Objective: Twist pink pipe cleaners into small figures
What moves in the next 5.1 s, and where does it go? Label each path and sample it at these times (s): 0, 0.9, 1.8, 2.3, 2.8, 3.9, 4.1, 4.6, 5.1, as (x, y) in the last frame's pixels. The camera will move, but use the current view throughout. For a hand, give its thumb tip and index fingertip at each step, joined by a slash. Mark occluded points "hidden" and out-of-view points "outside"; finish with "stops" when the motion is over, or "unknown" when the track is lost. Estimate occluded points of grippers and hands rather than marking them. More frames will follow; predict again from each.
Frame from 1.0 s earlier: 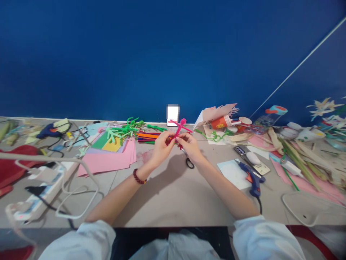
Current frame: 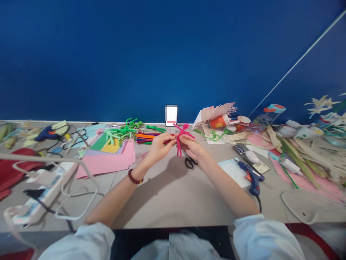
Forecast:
pink pipe cleaner figure: (181, 134) (173, 130) (175, 131) (175, 133) (170, 140) (161, 137) (161, 136) (166, 138) (165, 138)
left hand: (176, 140)/(177, 142) (171, 139)/(173, 137) (173, 139)/(175, 136) (172, 140)/(176, 140) (166, 131)/(165, 128) (165, 137)/(163, 138) (164, 137)/(163, 138) (167, 141)/(168, 140) (168, 141)/(168, 141)
right hand: (180, 138)/(177, 137) (177, 139)/(174, 136) (179, 138)/(174, 137) (180, 138)/(175, 140) (178, 140)/(174, 140) (188, 141)/(186, 142) (187, 143)/(187, 142) (190, 141)/(189, 142) (219, 135)/(217, 136)

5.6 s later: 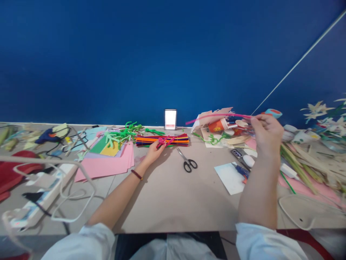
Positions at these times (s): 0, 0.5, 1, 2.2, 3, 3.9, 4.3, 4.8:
pink pipe cleaner figure: (163, 142) (160, 141) (162, 142) (162, 142) (170, 147) (174, 148) (174, 151) (160, 135)
long pink pipe cleaner: (222, 115) (246, 176) (194, 182) (203, 174) (192, 181) (193, 184) stops
black-handled scissors: (187, 161) (187, 161) (187, 161) (207, 148) (203, 150) stops
left hand: (166, 144)/(165, 145) (164, 142)/(162, 142) (166, 144)/(163, 143) (165, 142)/(164, 142) (169, 149)/(170, 149) (172, 153)/(173, 148) (171, 151)/(171, 152) (160, 139)/(158, 137)
right hand: (252, 119)/(253, 120) (233, 116)/(232, 116) (175, 144)/(174, 144) (192, 137)/(193, 136) (173, 149)/(173, 149) (175, 148)/(175, 148) (173, 149)/(174, 148) (175, 147)/(176, 147)

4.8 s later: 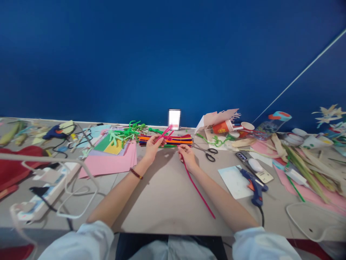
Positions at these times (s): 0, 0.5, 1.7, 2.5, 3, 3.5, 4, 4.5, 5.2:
pink pipe cleaner figure: (163, 135) (176, 147) (177, 145) (177, 148) (178, 150) (176, 151) (173, 148) (176, 150) (176, 152)
long pink pipe cleaner: (196, 186) (196, 188) (194, 191) (198, 195) stops
left hand: (164, 139)/(162, 137) (174, 151)/(175, 146) (175, 150)/(173, 148) (175, 150)/(174, 150) (176, 151)/(176, 150) (175, 152)/(177, 152) (172, 150)/(174, 148) (176, 155)/(179, 154) (176, 154)/(177, 155)

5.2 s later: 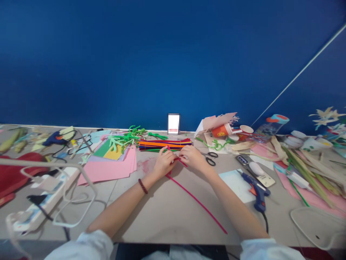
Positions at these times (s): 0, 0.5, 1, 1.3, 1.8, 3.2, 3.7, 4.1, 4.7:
pink pipe cleaner figure: (176, 157) (177, 156) (179, 155) (175, 152) (166, 149) (163, 151) (164, 153) (165, 155) (166, 156)
long pink pipe cleaner: (199, 201) (199, 201) (199, 201) (199, 201) (199, 201) (171, 151) (171, 153) (172, 154) (208, 184)
left hand: (176, 159)/(178, 159) (176, 158)/(177, 158) (174, 157)/(177, 157) (173, 155)/(175, 157) (167, 146)/(170, 149) (163, 150)/(164, 151) (163, 153)/(164, 154) (165, 153)/(165, 154) (167, 155)/(167, 156)
right hand: (180, 157)/(179, 159) (182, 149)/(180, 147) (180, 152)/(179, 146) (180, 148)/(179, 145) (178, 164)/(184, 170) (172, 152)/(173, 155) (171, 155)/(169, 156) stops

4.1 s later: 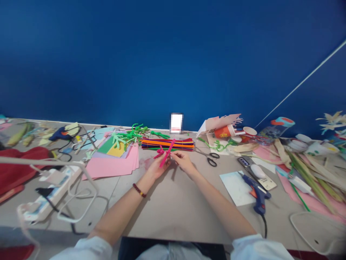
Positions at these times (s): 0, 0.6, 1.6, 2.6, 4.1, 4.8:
pink pipe cleaner figure: (167, 154) (168, 155) (170, 154) (173, 152) stops
long pink pipe cleaner: (174, 154) (209, 185) hidden hidden hidden hidden
left hand: (167, 152)/(167, 153) (169, 154)/(169, 155) (170, 154)/(169, 156) (171, 158)/(171, 155) (170, 154)/(170, 155) (171, 154)/(170, 155)

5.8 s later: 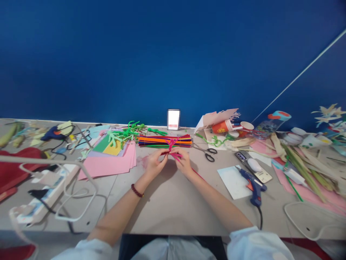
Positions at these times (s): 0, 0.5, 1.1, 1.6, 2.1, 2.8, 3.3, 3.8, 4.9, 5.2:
long pink pipe cleaner: (195, 171) (194, 171) hidden hidden (200, 167) (200, 164) (201, 164) (201, 163) (211, 163) (206, 158)

